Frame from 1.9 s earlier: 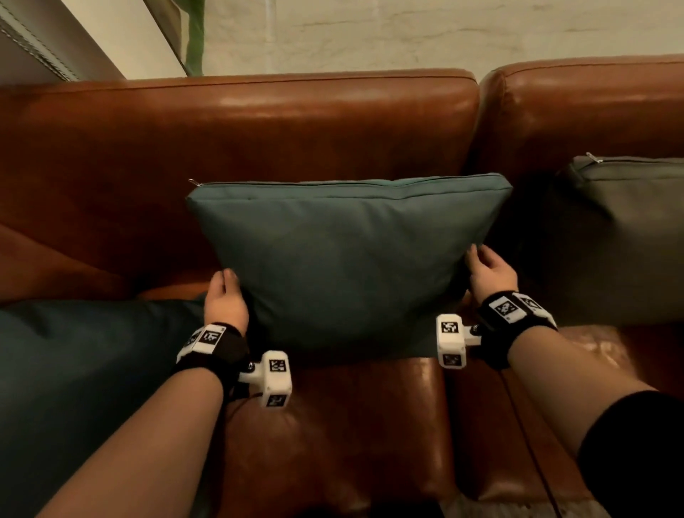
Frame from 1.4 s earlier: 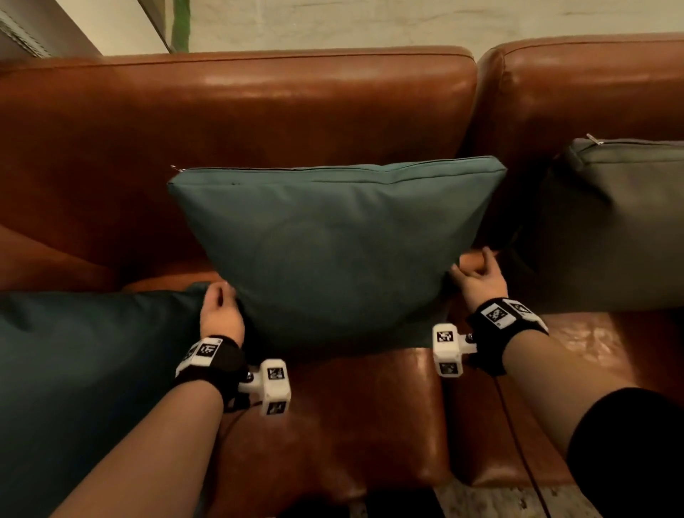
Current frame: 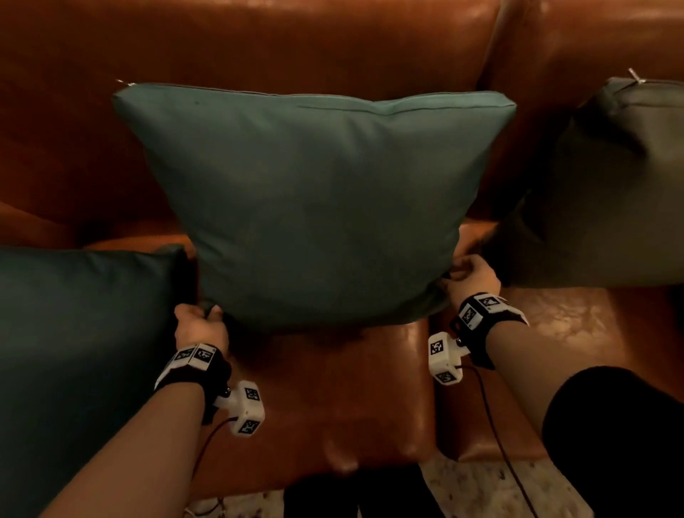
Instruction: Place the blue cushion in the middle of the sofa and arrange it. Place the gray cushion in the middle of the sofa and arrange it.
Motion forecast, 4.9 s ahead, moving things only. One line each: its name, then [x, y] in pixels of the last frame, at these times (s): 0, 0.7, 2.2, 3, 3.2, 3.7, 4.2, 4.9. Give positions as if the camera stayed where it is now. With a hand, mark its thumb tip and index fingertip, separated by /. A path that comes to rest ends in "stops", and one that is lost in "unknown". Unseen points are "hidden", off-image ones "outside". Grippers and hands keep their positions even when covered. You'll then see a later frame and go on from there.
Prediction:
gray cushion: [620, 187] [620, 187] [577, 210] [555, 201] [557, 197] [550, 203] [542, 206] [531, 197]
left hand: [215, 310]/[200, 314] [430, 329]/[427, 333] outside [595, 121]/[554, 120] [595, 105]/[587, 128] [575, 98]/[561, 117] [554, 149]/[526, 150] [521, 191]/[517, 198]
right hand: [442, 280]/[454, 265] [577, 284]/[568, 276] outside outside outside outside outside outside

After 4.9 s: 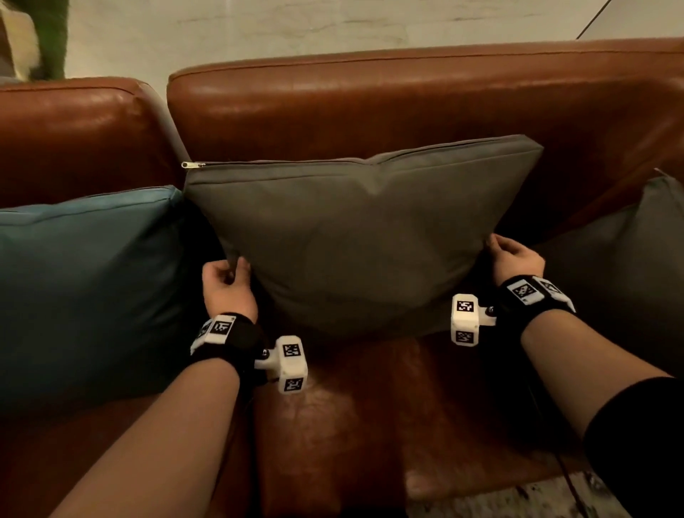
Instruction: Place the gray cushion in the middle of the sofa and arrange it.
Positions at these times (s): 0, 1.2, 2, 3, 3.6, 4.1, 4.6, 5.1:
gray cushion: [361, 240] [360, 246] [358, 244] [378, 258] [372, 260] [363, 257] [361, 251] [357, 256]
left hand: [237, 261]/[234, 267] [258, 316]/[250, 310] [268, 333]/[254, 319] [373, 178]/[364, 171] [341, 178]/[324, 179] [257, 185]/[236, 193] [197, 193]/[211, 204] [193, 207]/[197, 204]
right hand: [491, 233]/[490, 233] [479, 284]/[484, 269] [460, 295]/[474, 279] [404, 176]/[403, 125] [425, 169]/[423, 155] [483, 165]/[470, 146] [499, 167]/[519, 154] [505, 183]/[509, 175]

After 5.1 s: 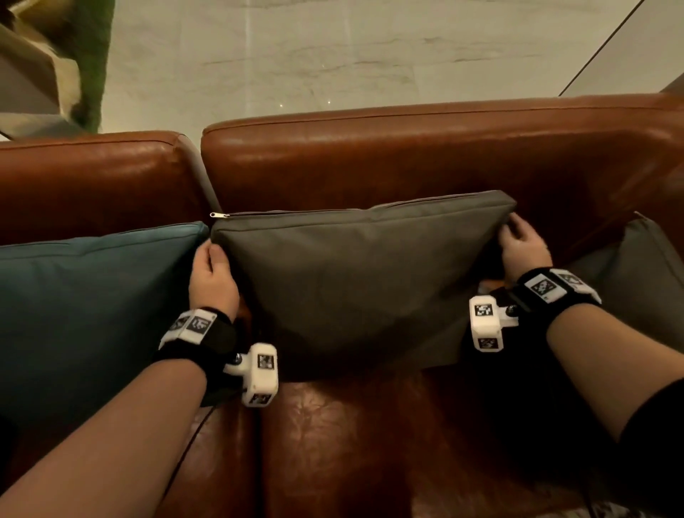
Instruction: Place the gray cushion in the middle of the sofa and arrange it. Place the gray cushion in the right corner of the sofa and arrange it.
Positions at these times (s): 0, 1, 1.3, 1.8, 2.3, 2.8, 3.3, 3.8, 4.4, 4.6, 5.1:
gray cushion: [361, 286] [364, 279] [360, 278] [363, 277] [364, 276] [360, 275] [361, 278] [369, 289] [374, 295] [355, 294] [523, 336]
left hand: [218, 242]/[220, 238] [246, 306]/[243, 301] [259, 309]/[258, 314] [266, 332]/[268, 335] [274, 368]/[268, 355] [266, 360]/[261, 356] [271, 363]/[259, 363] [353, 224]/[345, 194] [352, 211]/[349, 208] [343, 209]/[335, 194] [480, 324]/[491, 313]
right hand: [496, 222]/[500, 215] [478, 275]/[476, 266] [466, 283]/[472, 274] [467, 312]/[473, 297] [460, 337]/[463, 315] [459, 330]/[467, 318] [465, 325]/[474, 318] [394, 237]/[385, 205] [404, 210]/[401, 194] [397, 210]/[396, 184] [577, 389]/[579, 360]

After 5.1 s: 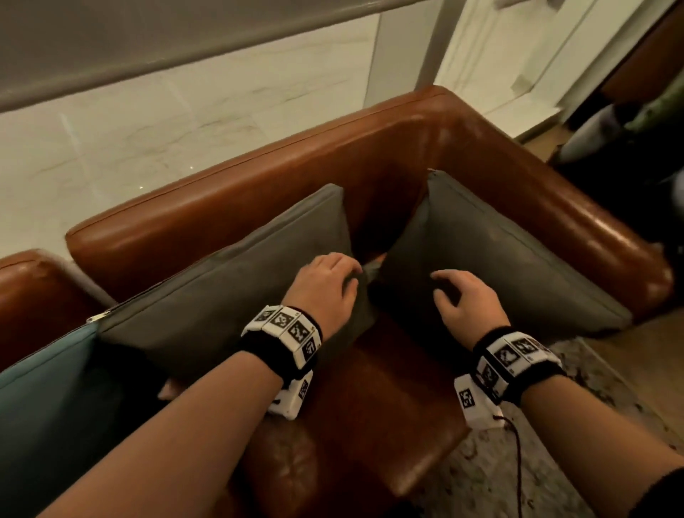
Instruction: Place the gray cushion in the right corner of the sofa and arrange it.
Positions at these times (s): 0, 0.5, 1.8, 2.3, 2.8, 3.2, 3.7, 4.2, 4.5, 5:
gray cushion: [492, 267] [510, 266] [512, 267] [500, 264] [487, 257] [492, 258] [499, 252] [492, 269] stops
left hand: [356, 279]/[362, 269] [527, 261]/[533, 237] [502, 214]/[473, 201] [448, 180]/[430, 173] [416, 180]/[415, 174] [427, 178]/[419, 185] [429, 166]/[430, 167] [420, 191]/[417, 196] [413, 186]/[404, 196] [415, 211]/[410, 219]
right hand: [435, 291]/[430, 273] [529, 268]/[543, 246] [586, 280]/[585, 279] [600, 297]/[607, 292] [580, 306]/[582, 306] [592, 306]/[599, 307] [609, 300]/[617, 302] [568, 322]/[571, 317] [573, 331]/[579, 321] [551, 336]/[568, 336]

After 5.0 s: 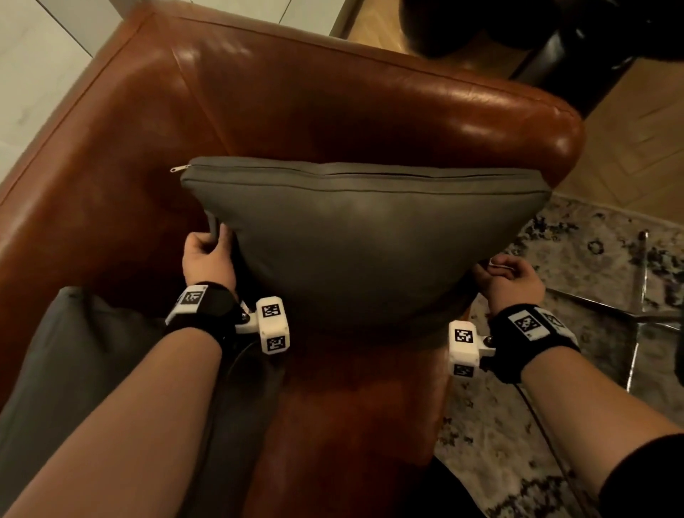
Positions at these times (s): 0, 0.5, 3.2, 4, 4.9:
gray cushion: [361, 246] [360, 255] [376, 246] [387, 252] [369, 249]
left hand: [224, 226]/[223, 245] [239, 269]/[248, 268] [254, 287]/[247, 277] [388, 237]/[389, 187] [295, 144]/[285, 148]
right hand: [475, 267]/[492, 262] [466, 296]/[467, 279] [468, 324]/[469, 318] [410, 234]/[415, 188] [486, 206]/[495, 202]

